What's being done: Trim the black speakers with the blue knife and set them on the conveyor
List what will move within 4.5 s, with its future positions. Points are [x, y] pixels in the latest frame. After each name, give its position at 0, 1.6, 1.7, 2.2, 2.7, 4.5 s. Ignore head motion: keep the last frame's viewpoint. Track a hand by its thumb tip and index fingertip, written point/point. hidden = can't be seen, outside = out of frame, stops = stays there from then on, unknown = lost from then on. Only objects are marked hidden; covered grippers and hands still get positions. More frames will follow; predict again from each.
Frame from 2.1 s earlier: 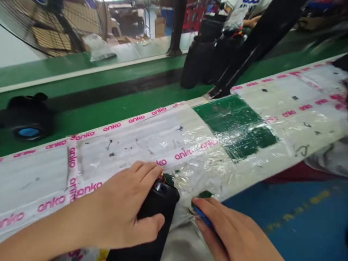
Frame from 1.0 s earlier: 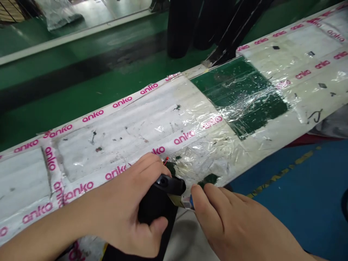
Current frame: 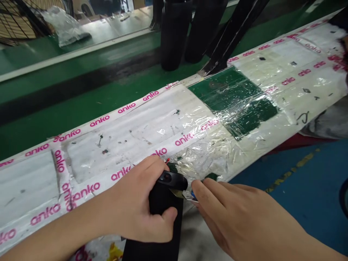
blue utility knife: [193, 195] hidden [203, 210] [231, 198] [210, 203] hidden
black cylindrical speaker: [158, 221] [161, 223] [161, 219] [187, 212] [166, 215] [168, 201]
left hand: [166, 209]/[163, 192] [168, 198]/[164, 178] [165, 201]/[162, 153] [181, 201]/[166, 164] [174, 200]/[162, 173] [176, 205]/[168, 176]

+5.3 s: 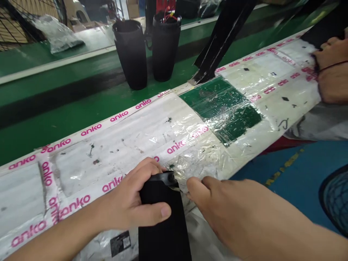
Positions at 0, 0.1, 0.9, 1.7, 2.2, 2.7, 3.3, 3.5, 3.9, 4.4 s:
blue utility knife: [186, 192] [184, 182] [221, 216] [199, 247] [192, 225] [192, 228] [191, 229] [191, 229] [191, 226] [191, 215]
black cylindrical speaker: [163, 225] [162, 230] [182, 230] [145, 246] [141, 244] [143, 245] [143, 245] [143, 244] [144, 245] [147, 256]
left hand: [170, 210]/[162, 189] [170, 208]/[160, 188] [171, 223]/[155, 167] [166, 253]/[162, 193] [153, 259]/[159, 195] [154, 259]/[160, 196] [157, 259]/[158, 198] [157, 259]/[158, 198] [160, 259]/[161, 200] [167, 240]/[159, 198]
right hand: [215, 205]/[195, 195] [203, 191]/[192, 189] [193, 228]/[197, 197] outside/[182, 226] [199, 225]/[182, 211] [203, 230]/[185, 215] [202, 231]/[182, 214] [204, 233]/[184, 215] [209, 235]/[188, 217] [221, 260]/[191, 223]

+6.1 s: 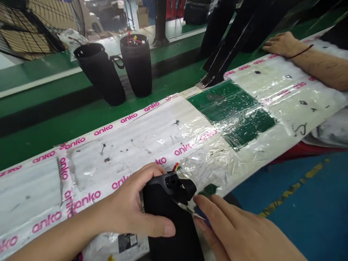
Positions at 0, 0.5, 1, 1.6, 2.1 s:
blue utility knife: hidden hidden hidden [192, 197] [200, 207]
left hand: [177, 236]/[169, 191] [174, 236]/[166, 193] [173, 233]/[168, 191] [171, 229]/[175, 186] [170, 233]/[179, 189]

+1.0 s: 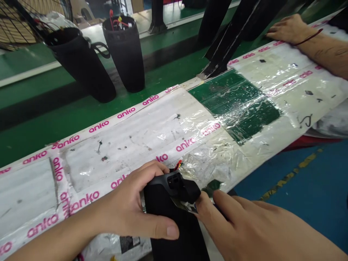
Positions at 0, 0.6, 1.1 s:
blue utility knife: hidden [196, 194] [204, 204]
left hand: [179, 237]/[172, 192] [176, 233]/[179, 185] [176, 238]/[183, 189]

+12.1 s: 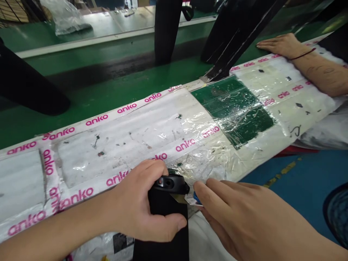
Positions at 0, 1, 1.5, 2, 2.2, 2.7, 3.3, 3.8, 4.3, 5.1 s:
blue utility knife: [196, 199] [213, 207] [219, 209] [207, 204] [202, 202] [218, 206] [223, 220] [207, 207] [205, 207] [203, 206]
black cylindrical speaker: [164, 221] [173, 241] [171, 242] [169, 234] [168, 231] [170, 225] [180, 231] [171, 219] stops
left hand: [180, 218]/[161, 192] [193, 228]/[168, 206] [195, 228]/[172, 209] [184, 210]/[166, 192] [184, 212]/[166, 189] [171, 253]/[175, 167] [190, 246]/[185, 181] [181, 236]/[169, 186] [180, 239]/[169, 188] [175, 232]/[166, 190]
right hand: [221, 207]/[197, 201] [242, 214]/[230, 228] [220, 211]/[225, 227] unknown

